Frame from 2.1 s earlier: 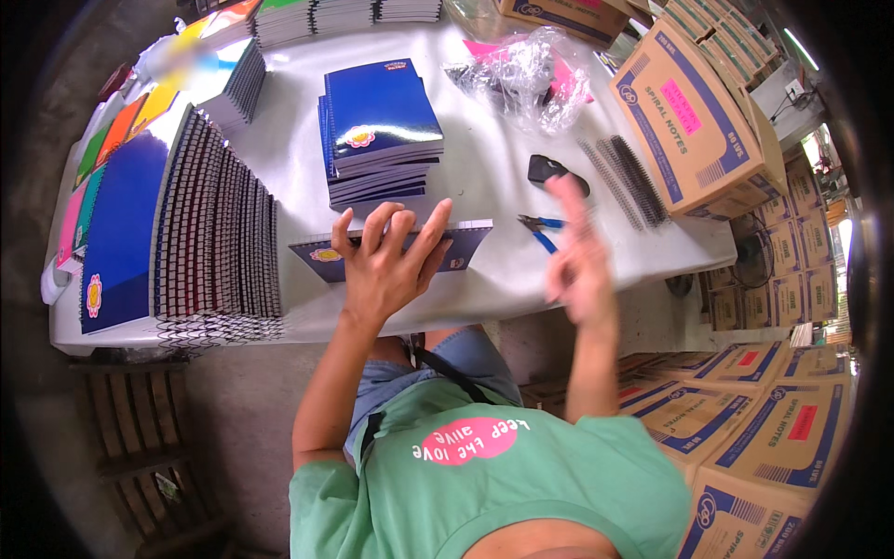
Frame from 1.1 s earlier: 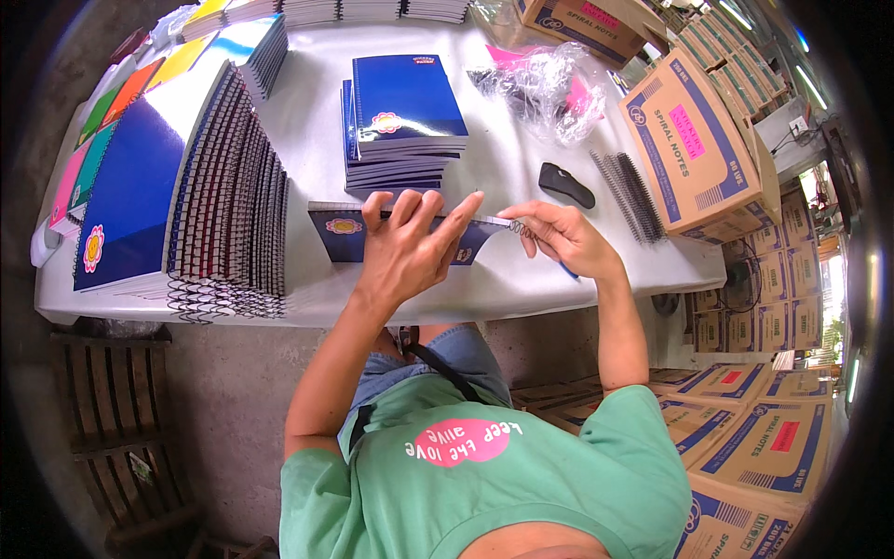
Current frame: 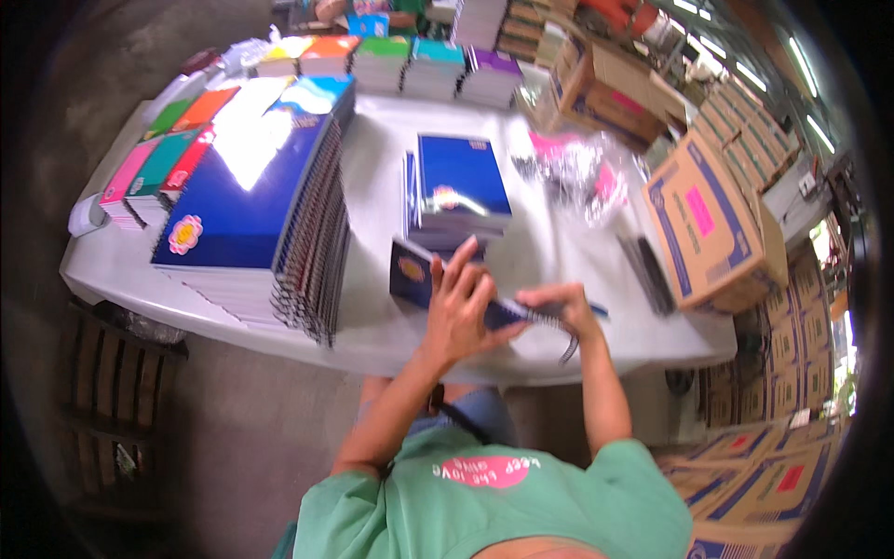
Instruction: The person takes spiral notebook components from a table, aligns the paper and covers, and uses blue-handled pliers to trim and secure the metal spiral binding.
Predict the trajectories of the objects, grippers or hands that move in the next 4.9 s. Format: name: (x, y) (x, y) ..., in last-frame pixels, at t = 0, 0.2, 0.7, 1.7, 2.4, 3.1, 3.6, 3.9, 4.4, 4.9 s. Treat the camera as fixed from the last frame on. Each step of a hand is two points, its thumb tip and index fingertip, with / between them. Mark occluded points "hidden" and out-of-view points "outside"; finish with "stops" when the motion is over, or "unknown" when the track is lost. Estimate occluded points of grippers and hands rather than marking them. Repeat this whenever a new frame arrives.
blue notebook with flower sticker: (444, 288) (446, 287) (439, 288) (484, 310) (486, 313) (485, 316) (484, 314) (478, 278) (461, 276) (481, 271)
metal spiral coil: (556, 326) (560, 339) (550, 327) (539, 310) (524, 301) (509, 299) (498, 293) (487, 267) (466, 251) (488, 254)
flat black rubber pad tool: (550, 306) (551, 307) (566, 297) (531, 270) (533, 274) (492, 270) (584, 224) (597, 261) stops
blue-handled pliers: (596, 310) (596, 310) (596, 310) (596, 310) (596, 310) (596, 310) (596, 310) (596, 310) (515, 323) (483, 330)
left hand: (525, 319)/(489, 292) (524, 325)/(489, 292) (525, 329)/(498, 254) (497, 308)/(462, 274) (492, 300)/(446, 258) (487, 295)/(435, 233) (453, 259)/(435, 260) (448, 276)/(444, 266) (449, 283)/(441, 259) (450, 294)/(456, 263)
right hand: (548, 310)/(540, 300) (554, 317)/(549, 308) (537, 298)/(537, 284) (527, 284)/(517, 280) (506, 283)/(501, 262) (496, 273)/(481, 252) (587, 246)/(585, 226) (566, 329)/(592, 300) (507, 337)/(510, 293) (481, 350)/(471, 310)

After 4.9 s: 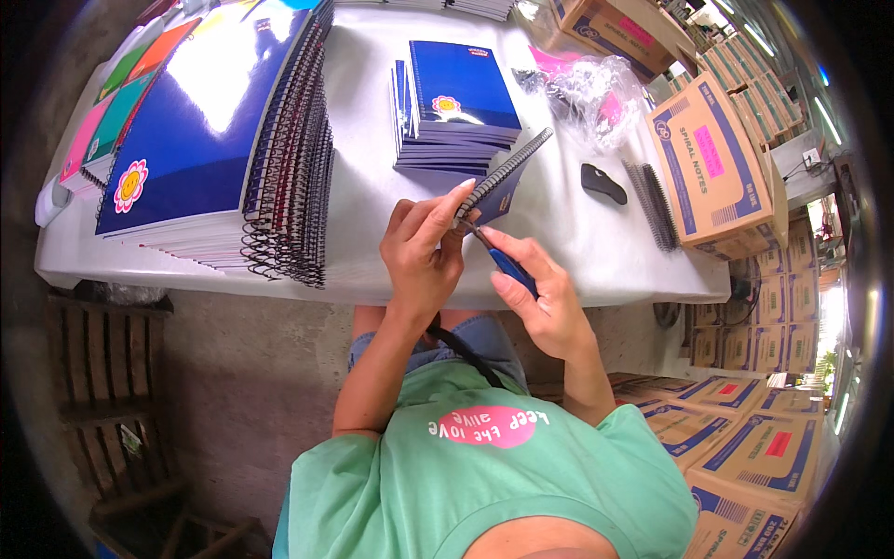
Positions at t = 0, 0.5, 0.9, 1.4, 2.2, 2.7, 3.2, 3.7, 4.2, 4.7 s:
blue notebook with flower sticker: (499, 190) (510, 194) (572, 272) (352, 524) (198, 113) (192, 117) stops
blue notebook with flower sticker: (462, 87) (462, 87) (462, 87) (462, 87) (462, 87) (462, 87) (495, 95) (494, 172) (476, 227) (448, 236)
metal spiral coil: (504, 170) (511, 145) (579, 158) (543, 26) (141, 120) hidden hidden hidden hidden hidden
metal spiral coil: hidden hidden hidden hidden hidden hidden hidden hidden (634, 193) (548, 260)
blue-handled pliers: (504, 260) (578, 252) (595, 256) stops
left hand: (458, 216)/(467, 180) (427, 183)/(376, 135) (363, 249)/(342, 179) unknown
right hand: (500, 282)/(486, 235) (565, 263)/(579, 234) (655, 217)/(651, 166) unknown

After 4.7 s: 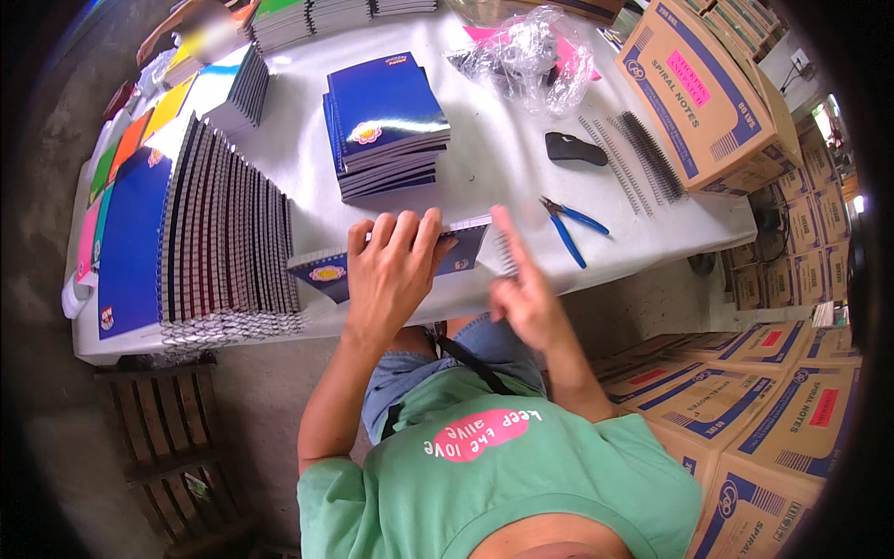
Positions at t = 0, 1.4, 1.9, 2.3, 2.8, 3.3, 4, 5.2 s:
blue notebook with flower sticker: (394, 261) (403, 264) (397, 246) (396, 249) (390, 251) (392, 251) (377, 249) (402, 269)
metal spiral coil: (506, 259) (526, 224) (528, 240) (519, 241) (519, 233) (528, 264) (541, 284) (501, 269)
flat black rubber pad tool: (576, 150) (576, 150) (576, 150) (576, 150) (576, 150) (546, 195) (495, 253) (492, 242)
left hand: (445, 242)/(434, 213) (473, 253)/(446, 250) (495, 246)/(448, 236) (482, 252)/(436, 220) (461, 250)/(428, 236) (467, 260)/(429, 249) (469, 267)/(420, 210) (425, 271)/(372, 252)
right hand: (510, 280)/(513, 208) (518, 233)/(506, 217) (522, 254)/(504, 240) (513, 252)/(498, 223) (550, 188)/(521, 180) (567, 179)/(548, 169) (502, 240)/(483, 233) (469, 225)/(444, 225)

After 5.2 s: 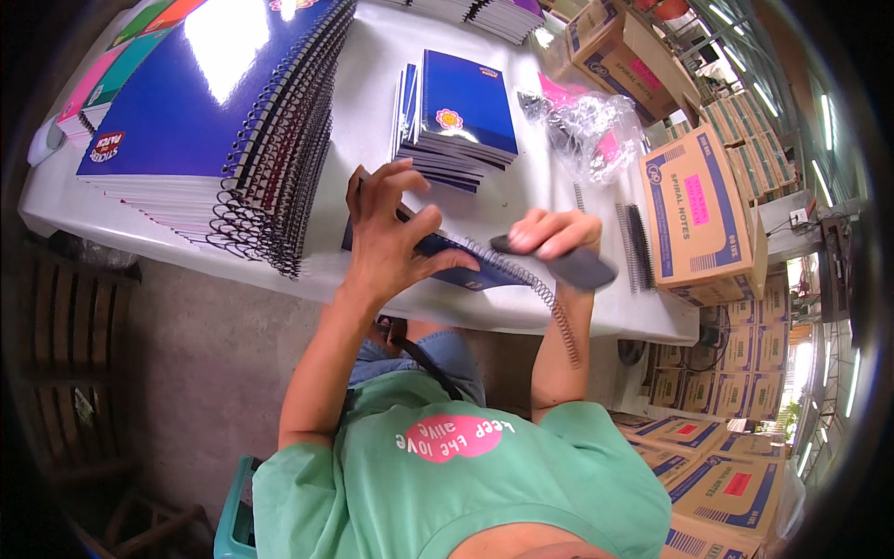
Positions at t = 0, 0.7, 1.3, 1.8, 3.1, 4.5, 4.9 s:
blue notebook with flower sticker: (430, 254) (450, 258) (460, 264) (464, 260) (502, 210) (479, 69) (209, 63)
metal spiral coil: (538, 286) (511, 270) (492, 257) (485, 247) (496, 196) outside (161, 50)
flat black rubber pad tool: (559, 260) (471, 218) (453, 210) (417, 183) (553, 203) stops
blue-handled pliers: (579, 276) (579, 276) (579, 276) (579, 276) (511, 266) hidden (578, 281)
left hand: (464, 264)/(423, 226) (459, 255)/(415, 204) (450, 245)/(381, 153) (448, 254)/(380, 167) (449, 222)/(419, 165) unknown
right hand: (522, 239)/(512, 230) (481, 232)/(465, 214) (467, 210)/(443, 188) (443, 198)/(419, 179) (483, 289)/(492, 238) (591, 53)/(587, 21) outside

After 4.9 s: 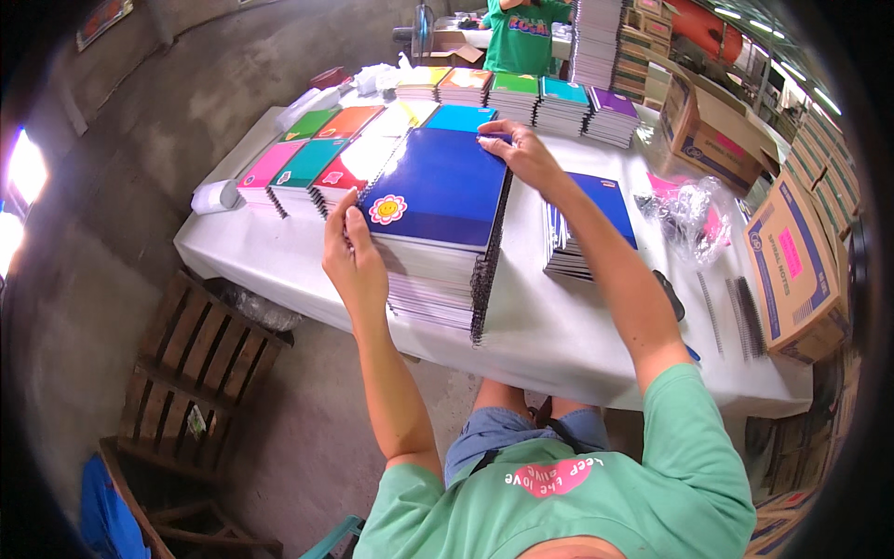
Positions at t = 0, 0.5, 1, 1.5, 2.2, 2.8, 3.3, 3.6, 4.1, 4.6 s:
blue notebook with flower sticker: (603, 207) (603, 207) (599, 217) (630, 236) (598, 318) (592, 322) (590, 322) (590, 322) (589, 325) (584, 319)
metal spiral coil: (711, 314) (711, 314) (711, 314) (711, 314) (691, 356) (674, 325) (670, 335) (674, 332) (677, 359) (668, 352)
flat black rubber pad tool: (670, 295) (670, 295) (670, 295) (670, 295) (670, 295) (670, 295) (670, 295) (670, 295) (657, 291) (685, 349)
left hand: (341, 210)/(339, 193) (317, 237)/(336, 207) (556, 458)/(537, 433) (587, 236)/(585, 229) (616, 322)/(615, 304) (617, 324)/(620, 307) (618, 324)/(619, 303) (616, 327)/(614, 300) (617, 342)/(609, 322) (630, 345)/(605, 326)
right hand: (479, 141)/(478, 132) (497, 128)/(486, 127) (617, 230)/(624, 233) (656, 290)/(664, 275) (677, 361)/(684, 308) (664, 326)/(661, 312) (660, 342)/(655, 323) (660, 333)/(658, 321) (661, 310)/(663, 292) (670, 337)/(666, 340)

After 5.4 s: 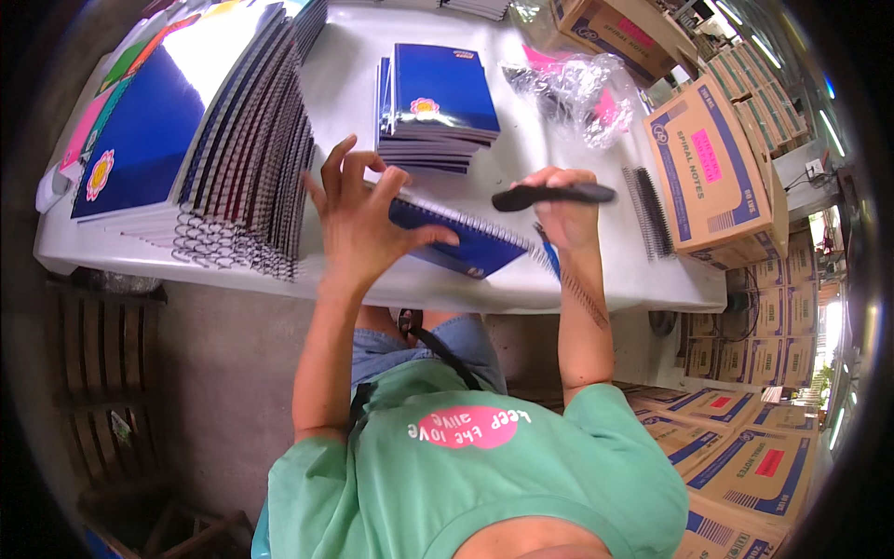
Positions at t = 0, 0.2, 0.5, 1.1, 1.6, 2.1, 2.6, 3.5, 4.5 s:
blue notebook with flower sticker: (444, 235) (461, 242) (458, 244) (458, 256) (450, 252) (460, 251) (466, 197) (483, 184) (189, 339)
metal spiral coil: (538, 256) (520, 238) (518, 244) (496, 254) (468, 238) (469, 239) (470, 174) (514, 176) hidden
flat black rubber pad tool: (553, 196) (530, 201) (475, 196) (432, 219) (426, 176) (577, 143) (583, 189) stops
blue-handled pliers: (548, 246) (548, 246) (548, 246) (548, 246) (548, 246) (548, 246) (559, 237) (491, 286) (436, 535)
left hand: (450, 239)/(412, 180) (451, 231)/(403, 203) (453, 243)/(405, 210) (451, 243)/(390, 191) (439, 243)/(362, 183) (417, 206)/(386, 198) (425, 211)/(415, 186) (440, 220)/(438, 196) (133, 396)/(63, 344)
right hand: (521, 214)/(511, 195) (503, 211)/(501, 199) (500, 203)/(482, 193) (475, 205)/(456, 189) (452, 195)/(422, 181) (582, 177)/(582, 152) (550, 257)/(568, 226) (496, 310)/(472, 260) (622, 138)/(747, 82)

